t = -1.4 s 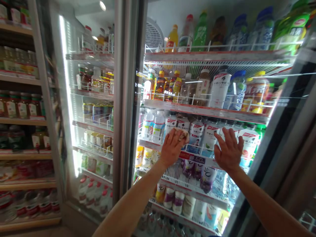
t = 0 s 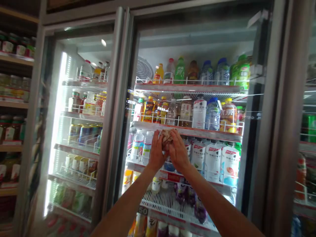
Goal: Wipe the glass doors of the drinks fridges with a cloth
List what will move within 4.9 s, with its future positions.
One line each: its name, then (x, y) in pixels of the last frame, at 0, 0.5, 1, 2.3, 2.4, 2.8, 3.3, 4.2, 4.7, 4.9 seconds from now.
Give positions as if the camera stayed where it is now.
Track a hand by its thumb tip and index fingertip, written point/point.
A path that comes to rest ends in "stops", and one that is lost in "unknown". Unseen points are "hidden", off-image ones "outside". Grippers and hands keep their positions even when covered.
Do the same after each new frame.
crumpled beige cleaning cloth: (166, 138) (217, 145) (203, 155) (235, 158) (202, 151) (244, 147) (242, 142) (199, 125) (187, 122) (245, 117)
left hand: (169, 149)/(162, 135) (148, 142)/(141, 132) (153, 148)/(152, 137) (155, 151)/(156, 140) (155, 151)/(156, 140) (154, 151)/(155, 140) (150, 137)/(149, 127) (151, 119)/(149, 107) stops
right hand: (170, 148)/(169, 133) (206, 151)/(208, 142) (198, 165)/(196, 155) (221, 161)/(231, 151) (195, 158)/(197, 146) (231, 146)/(242, 138) (228, 142)/(238, 134) (196, 131)/(198, 119) (183, 130)/(181, 117) (230, 119)/(242, 109)

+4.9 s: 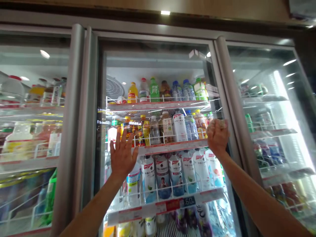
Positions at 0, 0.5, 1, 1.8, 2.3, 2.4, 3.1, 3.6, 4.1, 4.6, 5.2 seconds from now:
crumpled beige cleaning cloth: (218, 125) (191, 123) (163, 129) (202, 131) (216, 139) (213, 140) (183, 157) (179, 177) (174, 198) (168, 207) (135, 216)
left hand: (136, 146)/(133, 132) (136, 146)/(133, 132) (136, 146)/(132, 133) (136, 146)/(133, 133) (145, 154)/(142, 139) (144, 153)/(142, 139) (146, 158)/(146, 145) (148, 169)/(149, 157) (149, 183)/(151, 169) (139, 204)/(141, 190) (119, 193)/(117, 180)
right hand: (208, 128)/(213, 119) (186, 131)/(185, 121) (161, 141)/(156, 131) (191, 136)/(195, 124) (205, 142)/(218, 131) (206, 143)/(219, 133) (186, 165)/(184, 153) (180, 188)/(176, 176) (174, 210)/(170, 195) (165, 220)/(162, 204) (132, 230)/(125, 218)

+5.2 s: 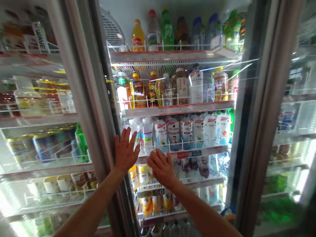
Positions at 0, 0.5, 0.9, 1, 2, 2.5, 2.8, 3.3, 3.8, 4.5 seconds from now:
crumpled beige cleaning cloth: (154, 159) (155, 152) (220, 132) (204, 133) (227, 119) (235, 111) (210, 114) (194, 116) (191, 110) (216, 97)
left hand: (139, 143)/(137, 132) (139, 143)/(137, 132) (139, 143)/(136, 132) (141, 143)/(139, 131) (164, 135)/(165, 122) (163, 135)/(165, 123) (162, 135)/(164, 123) (158, 126)/(155, 113) stops
right hand: (153, 166)/(147, 159) (155, 160)/(150, 152) (211, 134)/(219, 124) (197, 140)/(202, 128) (220, 124)/(228, 112) (223, 117)/(231, 105) (207, 122)/(206, 111) (194, 124)/(190, 114) (190, 118)/(186, 108) (208, 106)/(213, 93)

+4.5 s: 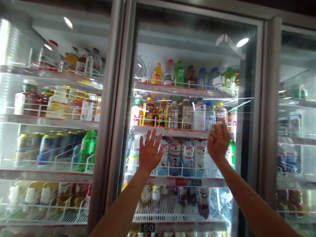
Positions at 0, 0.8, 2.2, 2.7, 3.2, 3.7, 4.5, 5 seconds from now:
crumpled beige cleaning cloth: (217, 128) (201, 128) (190, 146) (175, 164) (159, 184) (160, 195) (186, 146) (191, 142)
left hand: (162, 146)/(161, 134) (162, 146)/(161, 134) (162, 146)/(162, 134) (161, 146)/(162, 134) (142, 154)/(141, 142) (144, 170)/(143, 158) stops
right hand: (210, 135)/(214, 124) (197, 135)/(198, 124) (189, 157)/(185, 147) (176, 176)/(167, 168) (163, 198)/(155, 193) (162, 211)/(154, 207) (183, 156)/(181, 145) (187, 152)/(186, 140)

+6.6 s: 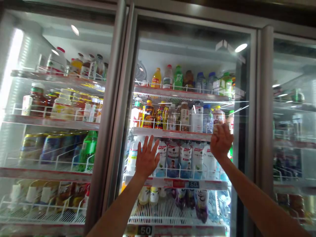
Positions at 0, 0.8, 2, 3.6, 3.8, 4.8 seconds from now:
crumpled beige cleaning cloth: (219, 128) (208, 147) (185, 140) (230, 121) (199, 116) (223, 106)
left hand: (159, 152)/(159, 141) (159, 152)/(159, 141) (158, 154)/(159, 143) (152, 146)/(153, 135) (148, 133)/(147, 121) (148, 134)/(147, 123)
right hand: (213, 134)/(216, 124) (205, 154)/(208, 143) (184, 148)/(185, 137) (226, 121)/(232, 112) (196, 122)/(197, 112) (218, 106)/(223, 97)

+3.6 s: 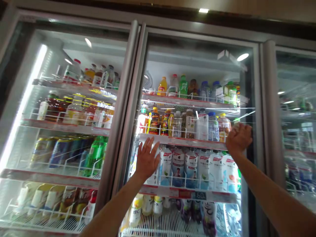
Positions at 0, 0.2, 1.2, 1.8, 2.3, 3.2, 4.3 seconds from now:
crumpled beige cleaning cloth: (237, 130) (206, 124) (229, 115) (217, 114) (187, 114) (231, 130) (216, 155)
left hand: (159, 153)/(160, 142) (155, 140)/(154, 128) (155, 141)/(154, 130) (155, 141)/(154, 130) (155, 141)/(154, 131) (155, 141)/(154, 129) (149, 157)/(150, 145)
right hand: (233, 129)/(239, 121) (203, 130)/(204, 120) (224, 114)/(229, 106) (212, 115)/(215, 107) (186, 119)/(184, 110) (221, 135)/(225, 125) (207, 161)/(209, 150)

